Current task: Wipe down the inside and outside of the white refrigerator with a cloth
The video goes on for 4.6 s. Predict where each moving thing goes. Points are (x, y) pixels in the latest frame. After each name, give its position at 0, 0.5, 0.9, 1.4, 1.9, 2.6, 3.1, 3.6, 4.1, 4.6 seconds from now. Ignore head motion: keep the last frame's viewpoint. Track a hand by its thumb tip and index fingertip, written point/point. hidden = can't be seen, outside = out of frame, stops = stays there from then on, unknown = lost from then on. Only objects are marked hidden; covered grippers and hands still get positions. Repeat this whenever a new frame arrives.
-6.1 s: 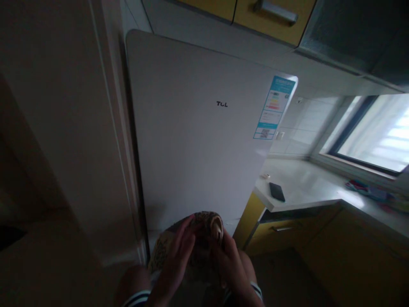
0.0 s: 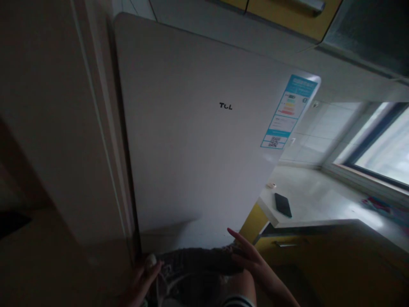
dark patterned cloth: (195, 271) (196, 252) (181, 265) (191, 232) (195, 234) (214, 243) (216, 256) (222, 252) (251, 176) (235, 158)
left hand: (154, 269)/(149, 271) (138, 252)/(153, 246) (142, 252)/(141, 248) (147, 220)/(142, 211) (156, 206)/(149, 201) (205, 246)/(217, 232) (210, 240)/(214, 243) (208, 255)/(209, 231) (164, 197)/(163, 184) (164, 200)/(163, 192)
right hand: (236, 256)/(231, 231) (246, 274)/(242, 238) unknown

